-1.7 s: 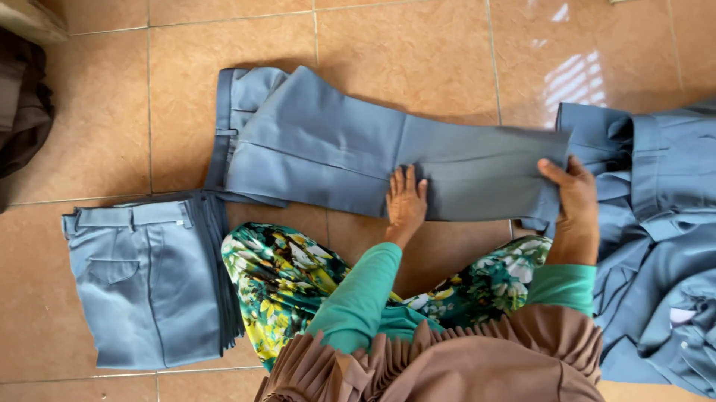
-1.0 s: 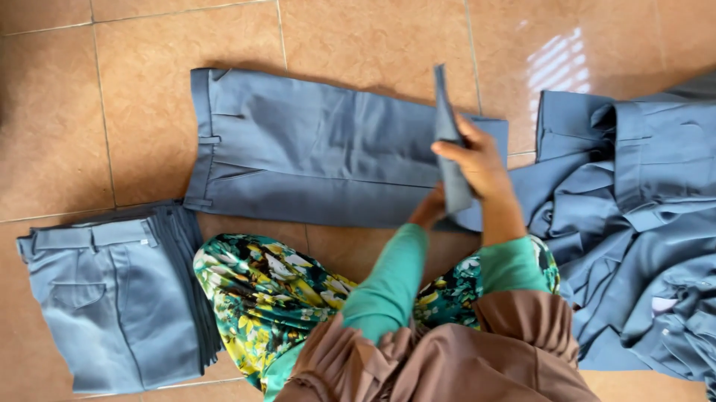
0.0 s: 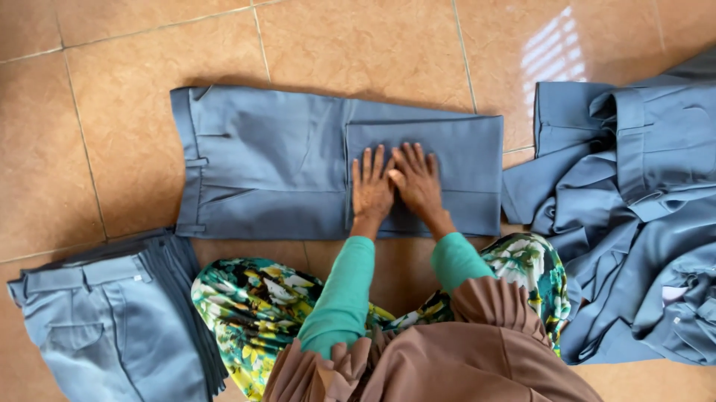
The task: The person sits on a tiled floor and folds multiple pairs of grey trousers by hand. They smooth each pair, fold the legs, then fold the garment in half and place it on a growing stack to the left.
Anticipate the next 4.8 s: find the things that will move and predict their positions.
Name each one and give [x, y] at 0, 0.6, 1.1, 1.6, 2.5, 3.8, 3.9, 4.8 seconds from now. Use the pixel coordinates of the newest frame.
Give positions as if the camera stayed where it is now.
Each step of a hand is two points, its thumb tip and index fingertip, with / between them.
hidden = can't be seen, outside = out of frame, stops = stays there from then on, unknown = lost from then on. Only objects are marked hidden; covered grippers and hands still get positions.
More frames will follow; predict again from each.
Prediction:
grey-blue trousers: [339, 165] [341, 169] [344, 164] [344, 161] [366, 184] [358, 179] [360, 179] [366, 181]
left hand: [394, 176]/[395, 154] [399, 146]/[398, 122] [417, 185]/[411, 159] [374, 211]/[360, 190] [334, 212]/[344, 181] [364, 202]/[355, 179] [368, 202]/[359, 179] [315, 154]/[301, 133]
right hand: [391, 171]/[395, 148] [444, 142]/[460, 119] [419, 181]/[426, 157] [492, 180]/[518, 158] [351, 213]/[357, 173] [373, 197]/[376, 176] [369, 198]/[372, 177] [410, 133]/[425, 109]

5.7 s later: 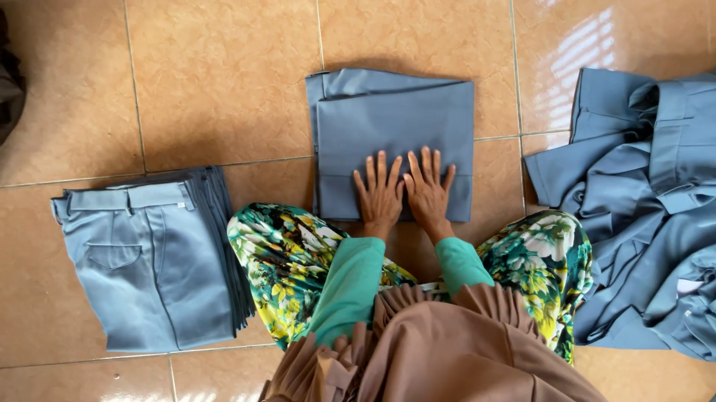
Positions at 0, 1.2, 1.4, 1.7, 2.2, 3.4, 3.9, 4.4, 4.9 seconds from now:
grey-blue trousers: [394, 145] [340, 176] [344, 157] [386, 128] [393, 135] [395, 133] [400, 135] [405, 135] [408, 136]
left hand: [403, 183]/[400, 158] [322, 184]/[298, 178] [385, 127]/[350, 117] [417, 184]/[413, 202] [341, 184]/[319, 189] [396, 112]/[394, 90] [342, 102]/[328, 84] [368, 154]/[338, 154] [364, 145]/[345, 148]
right hand: [404, 175]/[411, 152] [397, 223]/[390, 193] [388, 210]/[395, 192] [418, 185]/[426, 177] [436, 188]/[447, 168] [398, 109]/[405, 83] [418, 102]/[422, 81] [451, 134]/[476, 118] [448, 130]/[464, 119]

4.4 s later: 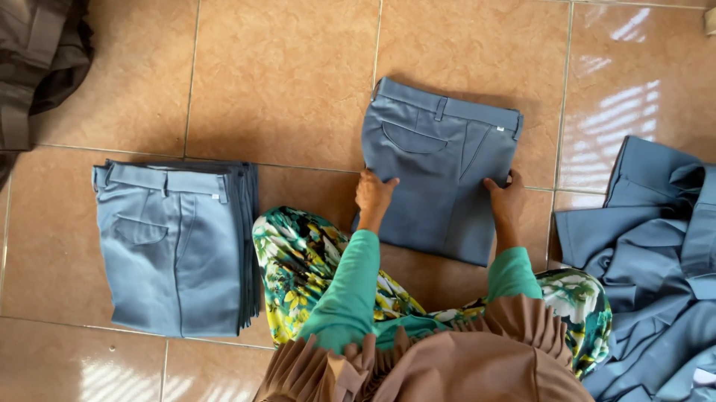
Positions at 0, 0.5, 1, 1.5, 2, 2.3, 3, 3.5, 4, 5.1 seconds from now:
grey-blue trousers: [439, 170] [443, 171] [373, 154] [119, 267] [139, 261] [345, 216] stops
left hand: [397, 180]/[367, 174] [396, 171]/[377, 171] [322, 149]/[305, 147] [132, 238]/[120, 241] [145, 251]/[136, 254] [132, 238]/[88, 233] [198, 205]/[173, 193] [222, 182]/[195, 167] [275, 168]/[255, 147] [634, 289]/[645, 270]
right hand: [484, 177]/[511, 166] [482, 173]/[499, 165] [408, 157]/[421, 142] [195, 228]/[231, 191] [217, 248]/[240, 215] [235, 198]/[242, 164] [198, 197]/[186, 172] [220, 175]/[215, 147] [284, 162]/[288, 135] [634, 301]/[662, 302]

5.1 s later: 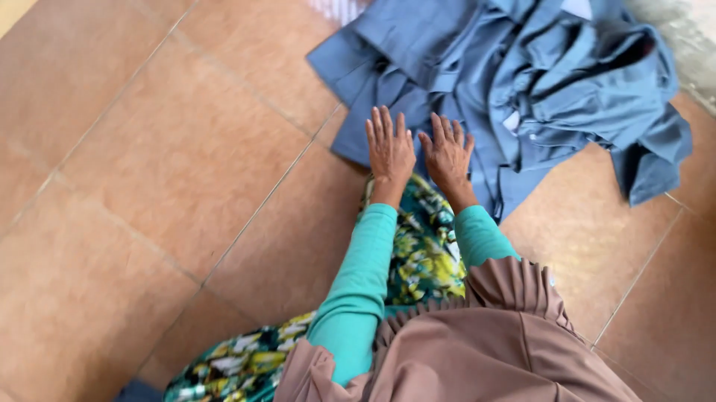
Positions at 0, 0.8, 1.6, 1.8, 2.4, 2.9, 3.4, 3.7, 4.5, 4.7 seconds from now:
grey-blue trousers: [582, 95] [577, 95] [536, 101] [533, 103] [469, 93] [450, 104] [436, 107] [420, 103] [411, 100] [422, 114]
left hand: [409, 130]/[399, 113] [447, 125]/[441, 129] [480, 136]/[452, 143] [440, 128]/[432, 142] [340, 72]/[335, 93] [389, 135]/[380, 134] [391, 124]/[391, 128] [330, 121]/[331, 125] [326, 90]/[314, 61] [295, 111]/[281, 93]
right hand: [419, 135]/[434, 114] [442, 144]/[441, 136] [559, 80]/[537, 68] [535, 106]/[528, 89] [395, 67]/[391, 58] [360, 55]/[362, 51] [352, 65]/[348, 46] [360, 51]/[342, 59] [334, 81]/[341, 76] [403, 98]/[413, 89]

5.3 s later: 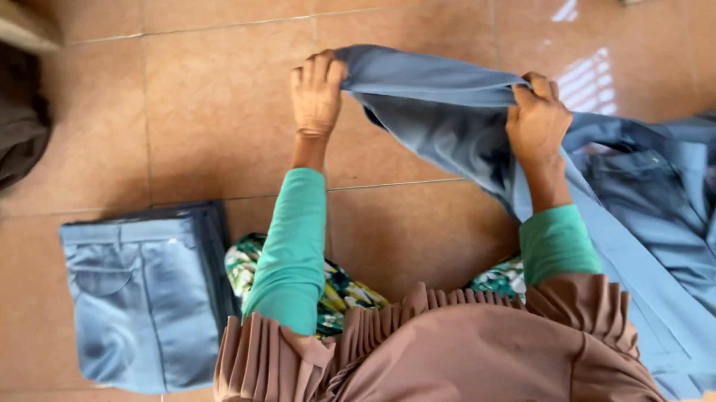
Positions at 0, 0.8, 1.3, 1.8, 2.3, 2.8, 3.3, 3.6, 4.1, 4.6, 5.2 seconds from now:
grey-blue trousers: [503, 145] [389, 166] [310, 164] [296, 168] [286, 145] [298, 115] [301, 143] [306, 143] stops
left hand: [339, 74]/[341, 74] [346, 181]/[347, 203] [234, 176]/[243, 187] [344, 179]/[353, 200] [289, 141]/[302, 152] [229, 140]/[246, 154] [307, 195]/[305, 221] [356, 212]/[358, 219] [349, 194]/[349, 202] [309, 165]/[306, 165] [304, 173]/[296, 184]
right hand: [516, 112]/[513, 97] [366, 210]/[367, 211] [388, 216]/[385, 216] [368, 224]/[363, 220] [464, 193]/[455, 187] [467, 165]/[455, 167] [487, 223]/[471, 208] [503, 197]/[516, 185] [491, 198]/[507, 193] [486, 199]/[512, 185] [480, 212]/[496, 192]

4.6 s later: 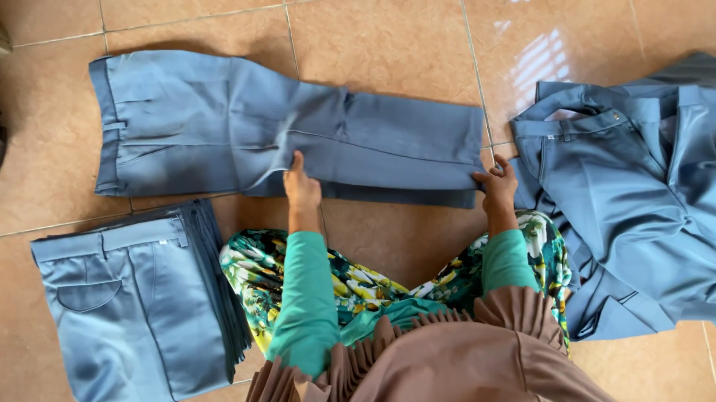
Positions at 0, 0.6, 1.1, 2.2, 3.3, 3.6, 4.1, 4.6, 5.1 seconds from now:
grey-blue trousers: [293, 134] [294, 132] [287, 129] [291, 136] [311, 133] [369, 139] [320, 135] [316, 143] [315, 136]
left hand: [298, 157]/[293, 159] [292, 167]/[283, 179] [354, 145]/[348, 129] [347, 152]/[339, 131] [378, 162]/[364, 151] [455, 181]/[450, 168] [350, 146]/[366, 147] [348, 161]/[333, 153] [386, 141]/[390, 119]
right hand: [473, 175]/[495, 159] [468, 188]/[482, 167] [426, 141]/[435, 125] [448, 160]/[469, 142] [504, 144]/[511, 126] [567, 123]/[568, 97] [376, 141]/[394, 111] [372, 154]/[372, 135] [395, 133]/[398, 113]

